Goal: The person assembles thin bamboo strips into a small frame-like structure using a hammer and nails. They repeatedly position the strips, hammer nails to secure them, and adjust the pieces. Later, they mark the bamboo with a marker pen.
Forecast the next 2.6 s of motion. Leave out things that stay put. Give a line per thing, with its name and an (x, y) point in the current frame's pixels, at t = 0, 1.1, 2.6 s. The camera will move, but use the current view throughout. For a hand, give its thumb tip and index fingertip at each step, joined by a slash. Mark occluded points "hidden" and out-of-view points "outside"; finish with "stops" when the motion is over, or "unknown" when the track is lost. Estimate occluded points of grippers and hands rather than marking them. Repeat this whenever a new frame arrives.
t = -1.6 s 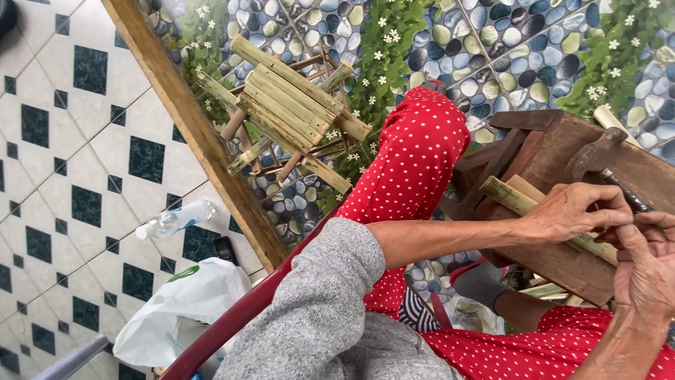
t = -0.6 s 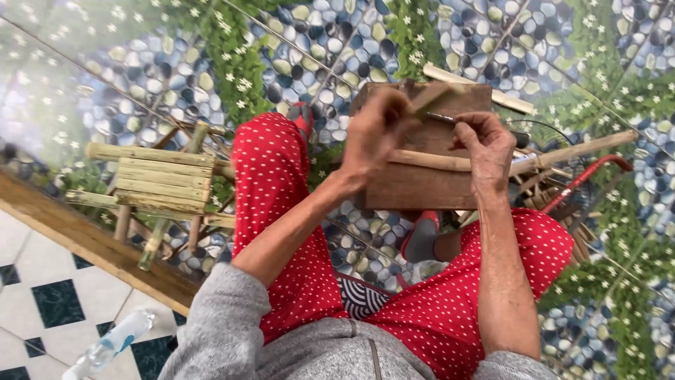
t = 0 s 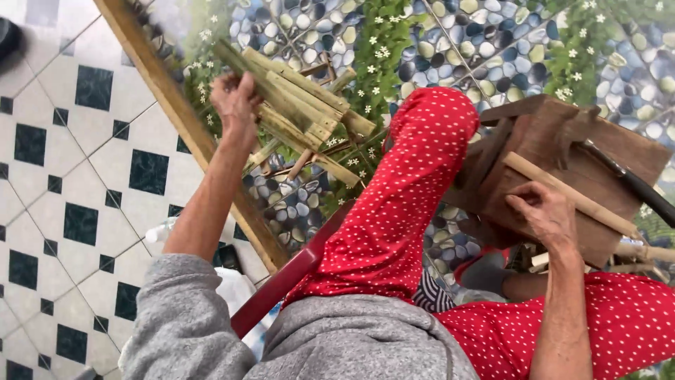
flat green bamboo strip: (258, 87) (283, 135) (279, 134)
left hand: (252, 75)/(242, 71) (272, 132)/(265, 132) (267, 136)/(252, 135)
right hand: (510, 199)/(511, 198) (510, 194)/(514, 192) (528, 194)/(533, 191)

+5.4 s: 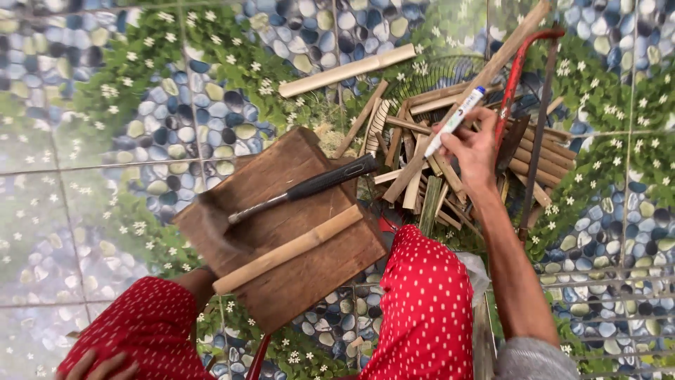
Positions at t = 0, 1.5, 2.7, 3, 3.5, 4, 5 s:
white marker pen with blue cap: (455, 121) outside outside outside outside outside outside
left hand: outside/(138, 361) outside outside outside outside outside outside
right hand: (442, 139)/(463, 120) outside outside outside outside outside outside

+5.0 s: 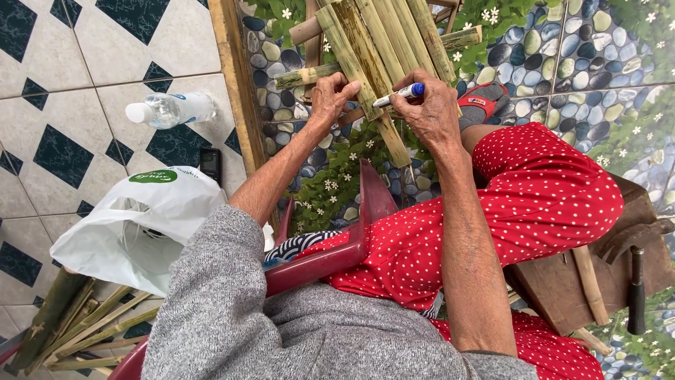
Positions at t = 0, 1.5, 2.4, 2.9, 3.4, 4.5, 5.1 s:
white marker pen with blue cap: (399, 95) (398, 92) (399, 91) (398, 91) (398, 90) (398, 89) (405, 73)
right hand: (395, 96)/(396, 91) (395, 93)/(395, 89) (394, 90)/(395, 89) (395, 91)/(395, 89) (396, 89)/(394, 89) (395, 89)/(395, 90) (404, 68)/(405, 68)

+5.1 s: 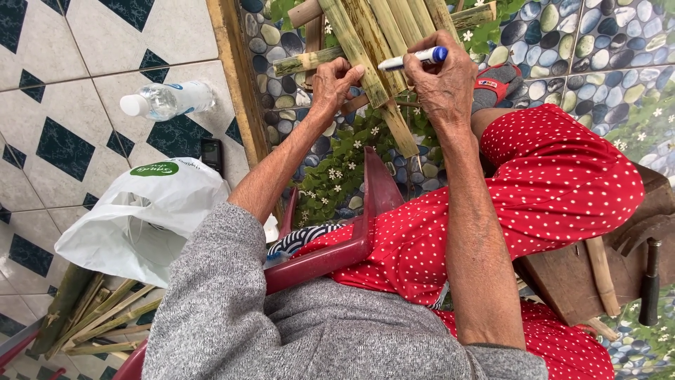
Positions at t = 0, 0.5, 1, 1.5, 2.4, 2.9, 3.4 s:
white marker pen with blue cap: (412, 59) outside outside outside stops
right hand: (411, 54)/(412, 54) outside outside (360, 3)/outside (353, 6)/outside (355, 3)/outside (361, 2)/outside

